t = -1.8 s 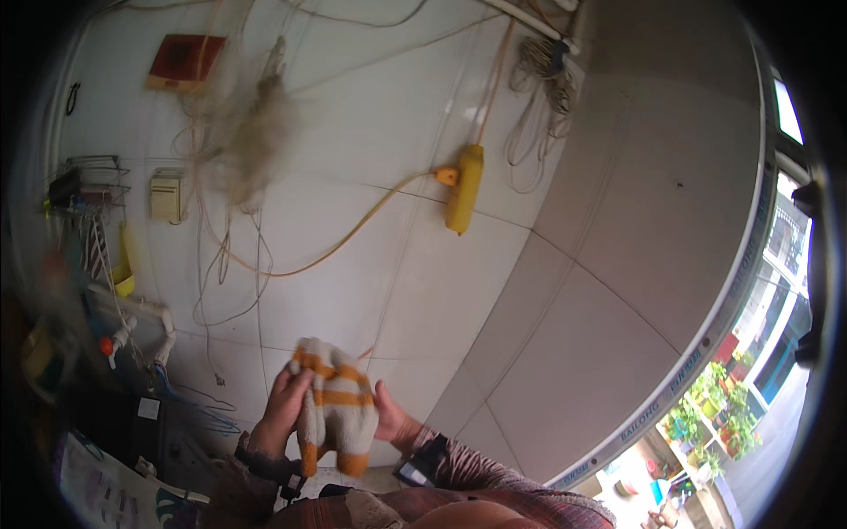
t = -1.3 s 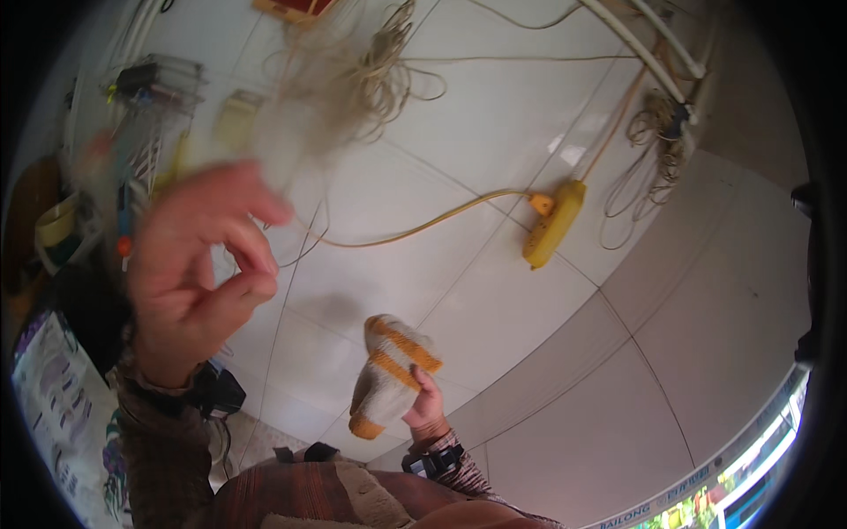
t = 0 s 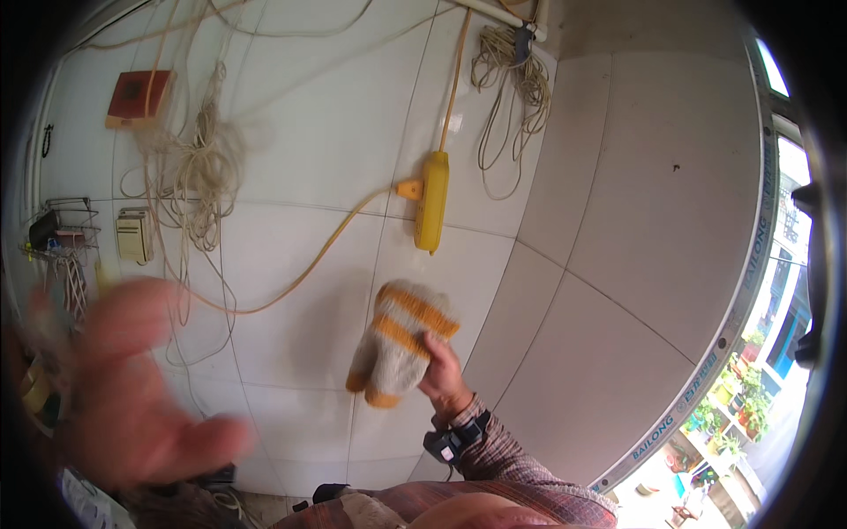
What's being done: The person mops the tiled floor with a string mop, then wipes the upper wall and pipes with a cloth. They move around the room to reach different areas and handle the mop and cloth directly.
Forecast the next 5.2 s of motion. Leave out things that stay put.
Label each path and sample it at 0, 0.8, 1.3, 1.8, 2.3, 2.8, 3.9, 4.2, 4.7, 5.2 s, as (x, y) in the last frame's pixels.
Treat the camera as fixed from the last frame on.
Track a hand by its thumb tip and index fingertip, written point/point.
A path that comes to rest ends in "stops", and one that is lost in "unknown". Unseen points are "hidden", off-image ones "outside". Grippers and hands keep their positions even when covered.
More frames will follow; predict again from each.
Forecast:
white and orange striped cloth: (400, 339) (446, 81) (374, 109) (415, 31) (379, 11) (421, 20) (395, 24) (436, 42) (421, 97) (454, 176)
left hand: (266, 416)/(224, 348) (288, 425)/(283, 406) (275, 433)/(271, 422) (260, 459)/(257, 450) (242, 477)/(245, 474) (246, 475)/(245, 466) (240, 472)/(238, 467) (241, 469)/(239, 466) (256, 475)/(253, 468) (263, 488)/(261, 480)
right hand: (426, 334)/(405, 313) (440, 43)/(461, 29) (375, 79)/(395, 57) (420, 13)/(453, 2) outside outside (402, 1)/outside (436, 23)/(456, 9) (415, 66)/(428, 44) (426, 171)/(440, 137)

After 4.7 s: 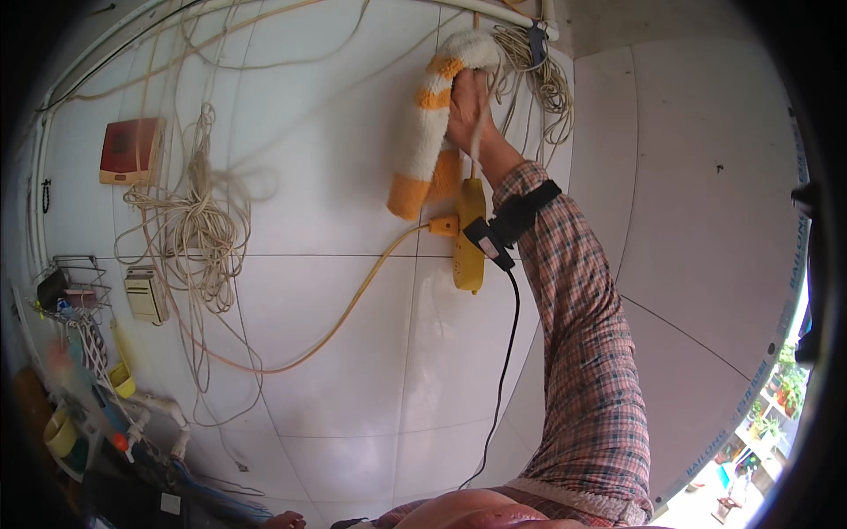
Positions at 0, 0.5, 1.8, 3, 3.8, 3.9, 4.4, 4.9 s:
white and orange striped cloth: (434, 119) (487, 209) (514, 445) (559, 158) (563, 43) (556, 39) (523, 39) (434, 25)
left hand: (298, 519)/(294, 513) outside/(303, 522) (480, 483)/(489, 446) (333, 479)/(327, 461) (375, 408)/(372, 386) (375, 408)/(372, 388) (375, 409)/(373, 389) (370, 399)/(374, 387)
right hand: (423, 85)/(433, 59) (456, 207)/(466, 165) (482, 470)/(482, 447) (576, 114)/(556, 101) (552, 17)/(554, 10) (545, 19)/(548, 10) (517, 21)/(524, 16) outside

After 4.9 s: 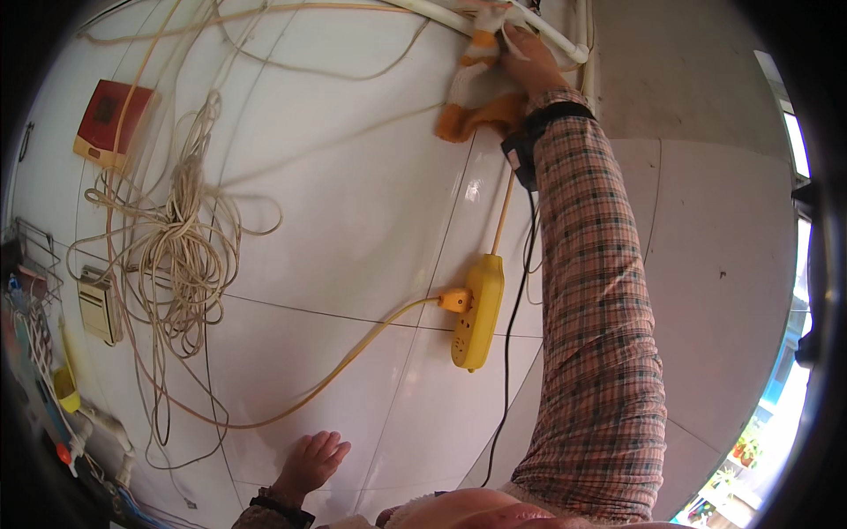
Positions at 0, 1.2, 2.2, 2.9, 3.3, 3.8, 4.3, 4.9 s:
white and orange striped cloth: (479, 73) (422, 42) (537, 95) (327, 36) (356, 28) (340, 33) (330, 36) (431, 86)
right hand: (503, 42)/(502, 31) (433, 6)/outside (554, 78)/(563, 53) outside (360, 0)/outside outside outside (430, 58)/(453, 32)

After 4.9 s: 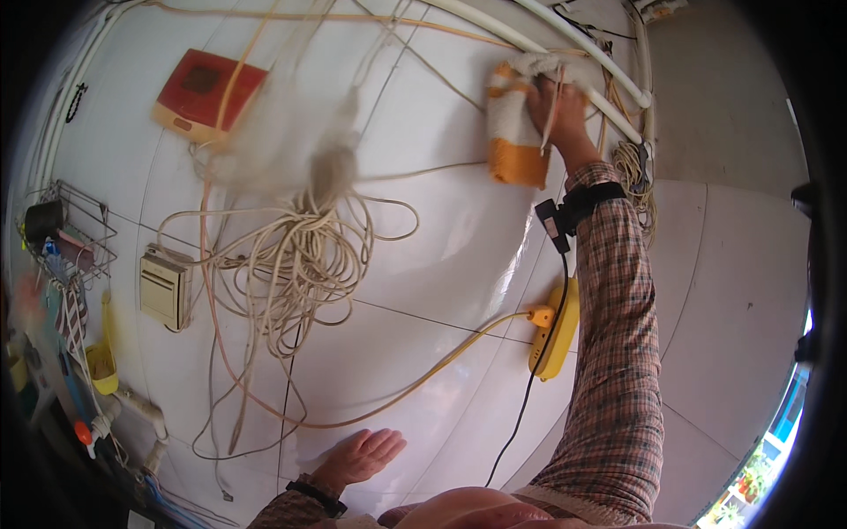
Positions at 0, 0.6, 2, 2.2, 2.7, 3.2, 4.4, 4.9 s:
white and orange striped cloth: (520, 116) (520, 113) (450, 206) (423, 177) (429, 19) (374, 35) (356, 33) (303, 9)
left hand: (387, 457)/(398, 443) (385, 455)/(395, 441) (374, 491)/(388, 474) (342, 505)/(352, 487) outside outside outside outside
right hand: (522, 90)/(541, 68) (521, 88)/(549, 78) (448, 176)/(437, 162) (433, 141)/(421, 128) outside (388, 8)/outside outside outside

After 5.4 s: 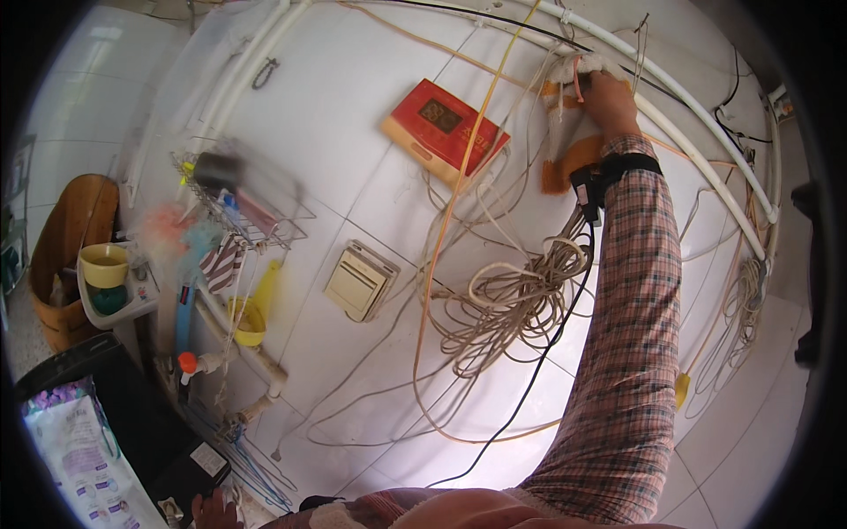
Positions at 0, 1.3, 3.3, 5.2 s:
white and orange striped cloth: (572, 119) (737, 284) outside (699, 242)
left hand: (233, 513)/(227, 493) (241, 525)/(235, 503) outside (718, 265)/(714, 224)
right hand: (583, 83)/(587, 79) (775, 244)/(776, 221) outside unknown

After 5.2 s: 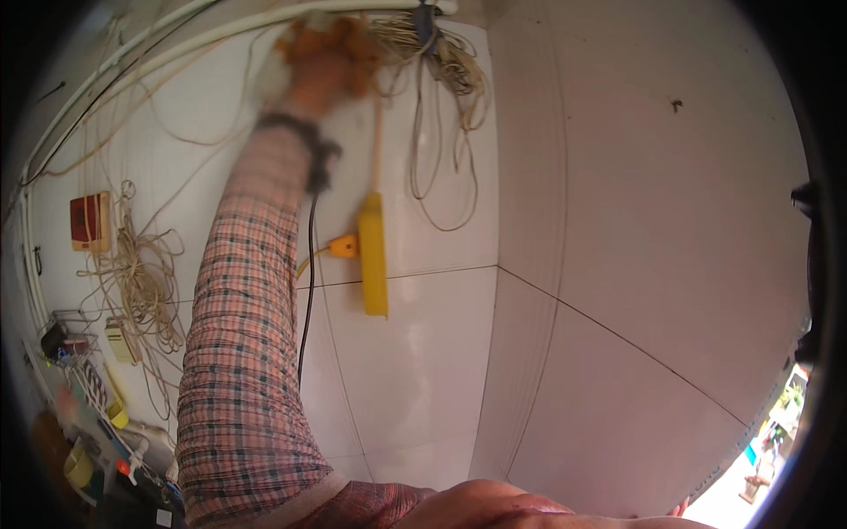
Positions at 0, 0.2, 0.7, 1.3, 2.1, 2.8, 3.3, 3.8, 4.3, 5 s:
white and orange striped cloth: (322, 60) (287, 63) (320, 60) (330, 128) (259, 188) (291, 109) (286, 53) (256, 120) (224, 118) (237, 64)
left hand: (363, 54)/(336, 28) (323, 58)/(291, 34) (335, 61)/(345, 32) (347, 137)/(314, 87) (290, 185)/(265, 150) (313, 97)/(257, 67) (331, 59)/(329, 26) (280, 103)/(261, 77) (219, 98)/(238, 83) (266, 45)/(252, 41)

